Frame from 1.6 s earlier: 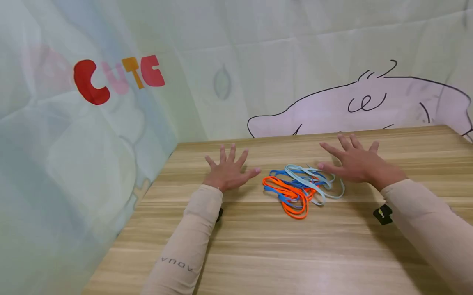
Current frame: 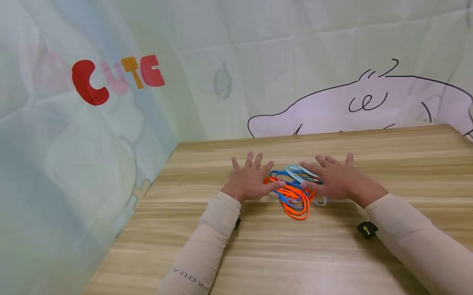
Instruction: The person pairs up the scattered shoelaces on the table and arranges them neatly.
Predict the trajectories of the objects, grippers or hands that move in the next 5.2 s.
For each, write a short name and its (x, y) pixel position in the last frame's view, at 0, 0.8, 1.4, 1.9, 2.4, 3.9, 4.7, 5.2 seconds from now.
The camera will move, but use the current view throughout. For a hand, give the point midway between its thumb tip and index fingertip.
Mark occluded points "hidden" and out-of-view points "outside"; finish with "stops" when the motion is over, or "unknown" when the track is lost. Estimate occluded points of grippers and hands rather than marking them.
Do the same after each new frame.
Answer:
light blue shoelace: (299, 169) (299, 169) (299, 169) (299, 169) (293, 180) (303, 179) (300, 175) (290, 167)
left hand: (268, 171) (274, 172) (270, 168) (277, 177) (277, 186) (280, 183) (277, 178) (271, 172)
right hand: (291, 174) (291, 181) (289, 191) (284, 196) (282, 197) (289, 190) (291, 185) (292, 174)

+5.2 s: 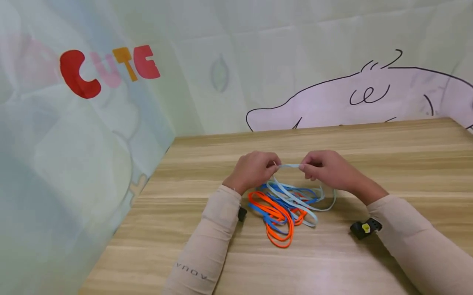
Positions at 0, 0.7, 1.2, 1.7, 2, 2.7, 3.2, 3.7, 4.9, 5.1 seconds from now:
light blue shoelace: (290, 166) (291, 155) (295, 142) (296, 137) (297, 133) (295, 135) (295, 135) (294, 132) (295, 140) (295, 139)
left hand: (270, 168) (264, 161) (263, 150) (258, 144) (254, 144) (246, 146) (243, 145) (234, 142) (220, 145) (218, 145)
right hand: (291, 170) (299, 155) (308, 143) (313, 135) (319, 130) (323, 131) (327, 130) (330, 127) (343, 129) (347, 130)

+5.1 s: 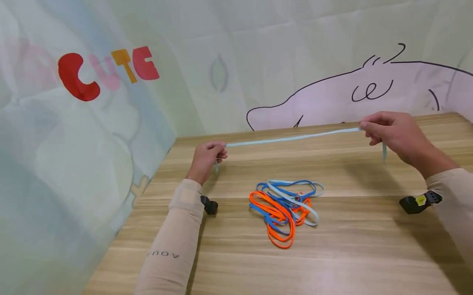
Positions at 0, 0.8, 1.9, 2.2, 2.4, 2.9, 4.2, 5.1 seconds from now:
light blue shoelace: (293, 138) (292, 145) (290, 152) stops
left hand: (218, 145) (210, 148) (208, 149) (210, 149) (210, 149) (208, 150) (203, 150) (195, 150)
right hand: (348, 128) (354, 135) (348, 142) (351, 144) (350, 145) (350, 147) (355, 148) (361, 139)

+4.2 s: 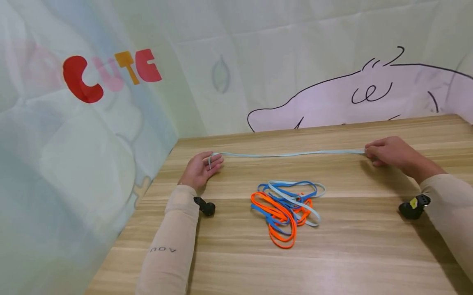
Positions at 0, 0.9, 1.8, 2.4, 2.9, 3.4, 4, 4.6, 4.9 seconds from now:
left hand: (204, 151) (197, 152) (206, 154) (216, 154) (227, 154) (233, 157) (244, 156) (255, 159) (259, 161)
right hand: (355, 150) (362, 140) (357, 145) (341, 147) (323, 158) (313, 160) (307, 164) (301, 167) (300, 166)

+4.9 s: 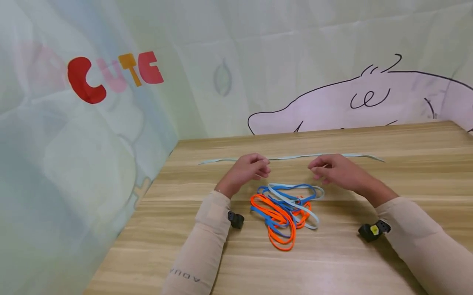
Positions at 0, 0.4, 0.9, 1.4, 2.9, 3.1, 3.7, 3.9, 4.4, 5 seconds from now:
light blue shoelace: (299, 206) (299, 206) (299, 206) (298, 206) (294, 186) (294, 184) (295, 180) (294, 178) (290, 173) (287, 169)
left hand: (259, 163) (263, 169) (264, 179) (265, 188) (282, 180) (282, 181) (280, 180) (276, 178) (268, 171) (260, 167)
right hand: (299, 169) (298, 170) (297, 172) (299, 176) (291, 181) (288, 182) (292, 183) (294, 182) (298, 181) (307, 173)

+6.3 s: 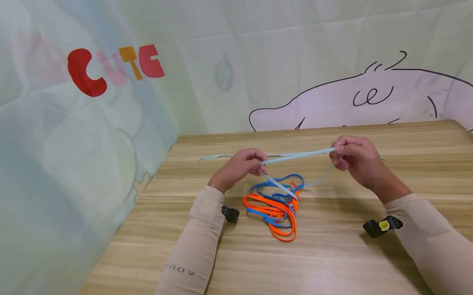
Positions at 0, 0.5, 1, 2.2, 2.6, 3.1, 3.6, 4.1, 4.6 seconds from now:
light blue shoelace: (294, 157) (294, 150) (295, 153) (289, 144) (287, 143) (287, 143) (282, 146) stops
left hand: (255, 162) (252, 151) (257, 147) (245, 136) (240, 135) (235, 135) (228, 135) (223, 134) (223, 133)
right hand: (327, 153) (329, 151) (324, 152) (322, 151) (321, 151) (323, 151) (318, 150) (314, 151) (318, 149)

